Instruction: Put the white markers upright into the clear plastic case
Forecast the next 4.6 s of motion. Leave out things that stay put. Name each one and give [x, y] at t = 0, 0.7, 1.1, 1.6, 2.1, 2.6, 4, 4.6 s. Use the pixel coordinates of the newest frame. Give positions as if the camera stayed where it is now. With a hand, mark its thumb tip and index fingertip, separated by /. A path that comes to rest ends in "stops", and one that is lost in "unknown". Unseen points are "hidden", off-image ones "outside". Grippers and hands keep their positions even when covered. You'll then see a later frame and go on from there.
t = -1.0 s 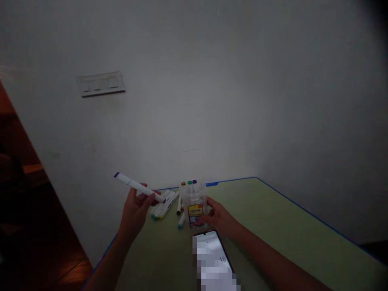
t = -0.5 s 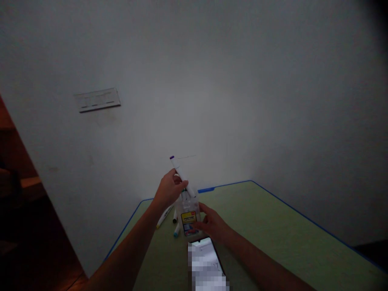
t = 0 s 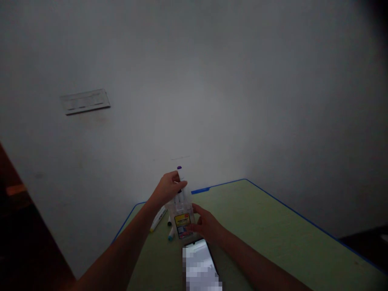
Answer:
white marker with purple cap: [183, 184] [186, 204] stops
clear plastic marker case: [182, 219] [183, 218] [183, 219] [188, 212] stops
left hand: [187, 185]/[186, 182] [184, 193]/[187, 187] [184, 191]/[185, 184] [151, 225]/[150, 220] [151, 231]/[151, 227] [149, 229]/[148, 232] [142, 218]/[142, 219] [145, 218]/[143, 220]
right hand: [187, 229]/[185, 209] [188, 229]/[186, 211] [188, 229]/[186, 209] [192, 223]/[190, 207] stops

